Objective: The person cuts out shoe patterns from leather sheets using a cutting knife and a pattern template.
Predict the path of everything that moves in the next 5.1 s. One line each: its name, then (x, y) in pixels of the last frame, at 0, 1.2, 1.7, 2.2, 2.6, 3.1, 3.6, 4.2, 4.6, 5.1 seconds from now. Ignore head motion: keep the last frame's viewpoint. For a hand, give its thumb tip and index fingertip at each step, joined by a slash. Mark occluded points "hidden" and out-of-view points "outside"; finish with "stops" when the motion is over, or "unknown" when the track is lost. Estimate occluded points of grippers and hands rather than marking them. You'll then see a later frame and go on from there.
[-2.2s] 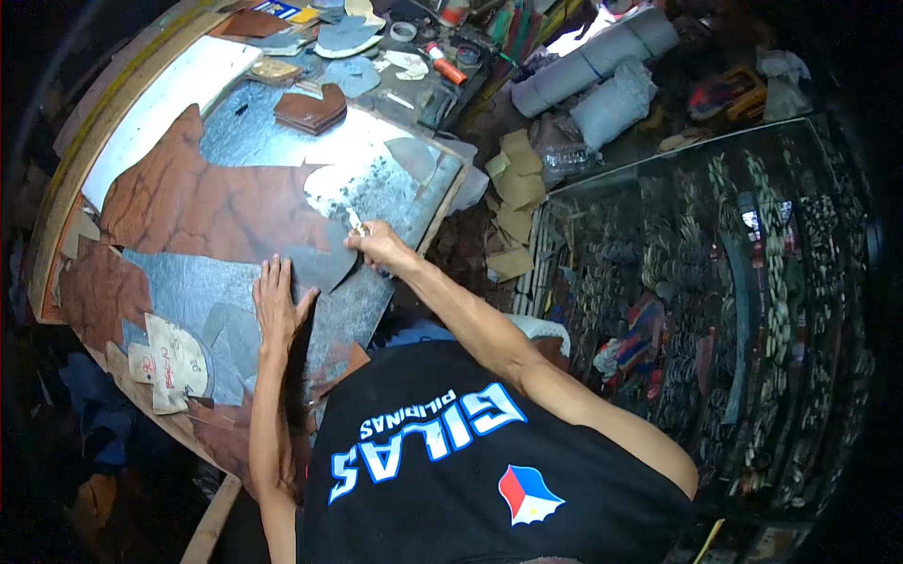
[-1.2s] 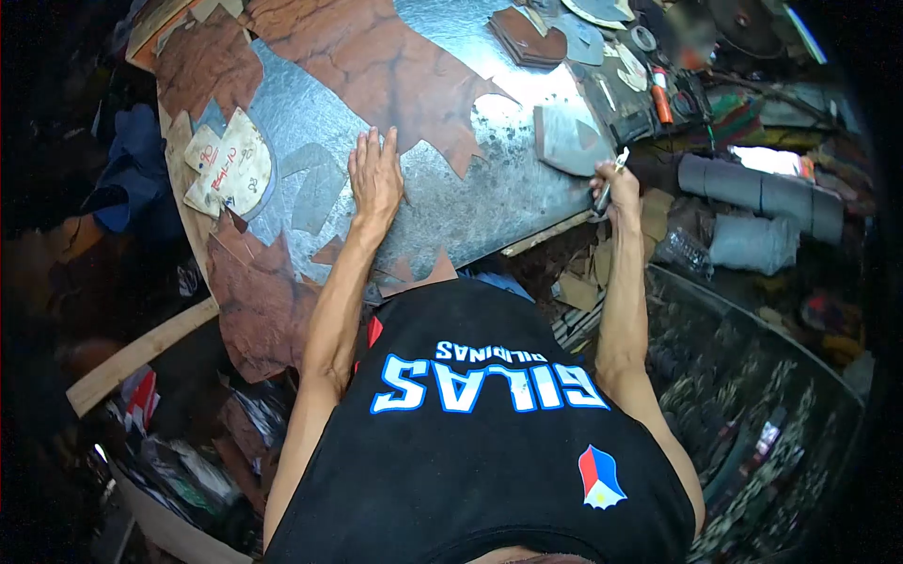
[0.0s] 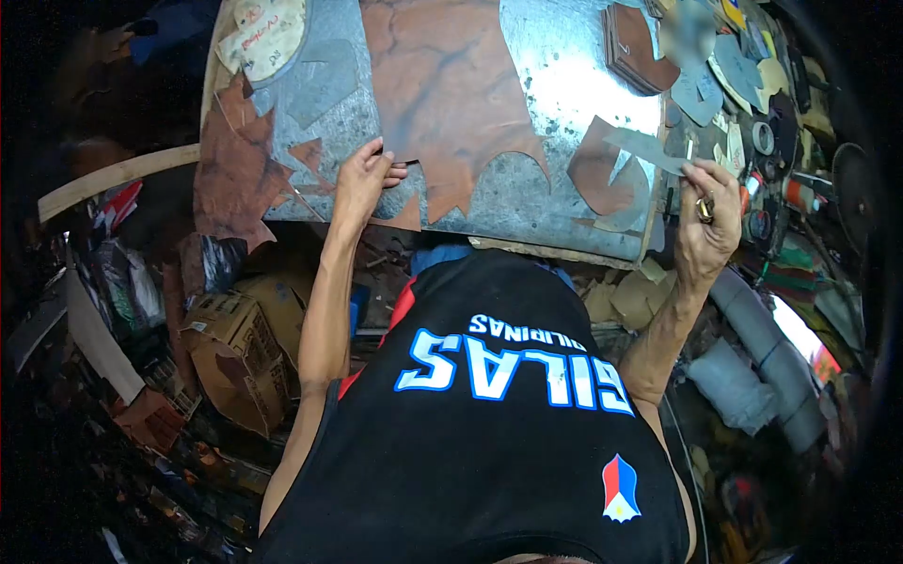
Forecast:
cutting knife: (703, 209) (531, 104) (523, 148) (519, 149) (519, 149) (519, 150) (520, 147) (481, 136) (560, 156) (608, 210)
grey curved pattern template: (643, 147) (453, 135) (453, 140) (448, 144) (447, 144) (448, 145) (448, 143) (444, 144) (485, 163) (599, 124)
large brown leather sheet: (444, 82) (444, 82) (444, 82) (444, 82) (444, 82) (444, 82) (444, 82) (444, 82) (444, 82) (438, 62)
left hand: (394, 152)/(383, 138) (413, 189)/(399, 140) unknown
right hand: (688, 179)/(690, 163) (520, 115)/(516, 102) (507, 146)/(507, 125) (503, 148)/(502, 123) (500, 148)/(501, 123) (502, 148)/(502, 124) (504, 148)/(502, 119) (476, 139)/(471, 101) (533, 150)/(538, 147) (612, 169)/(616, 162)

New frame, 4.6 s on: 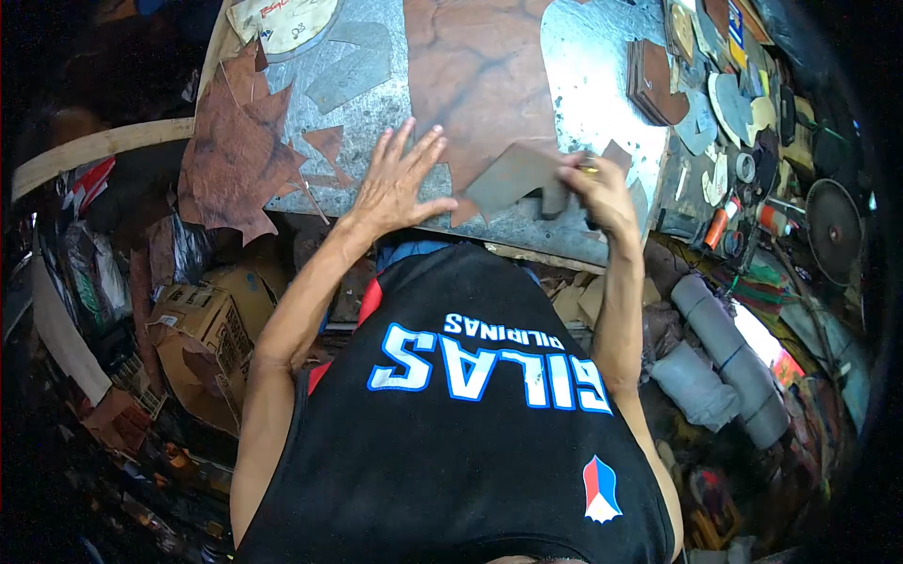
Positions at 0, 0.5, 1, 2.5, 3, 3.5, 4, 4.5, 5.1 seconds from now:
cutting knife: (588, 178) (624, 230) (570, 200) (553, 174) stops
grey curved pattern template: (516, 175) (624, 153) (581, 130) (497, 143) (493, 145) (494, 147) (491, 145) (488, 146) (499, 141)
left hand: (452, 201)/(441, 136) (540, 187)/(538, 121) (482, 161)/(484, 127) (460, 198)/(472, 144) (458, 194)/(467, 135) (460, 200)/(466, 140) (461, 201)/(463, 133) (459, 203)/(455, 125) unknown
right hand: (565, 169)/(568, 166) (632, 196)/(634, 188) (576, 171)/(584, 170) (538, 168)/(546, 142) stops

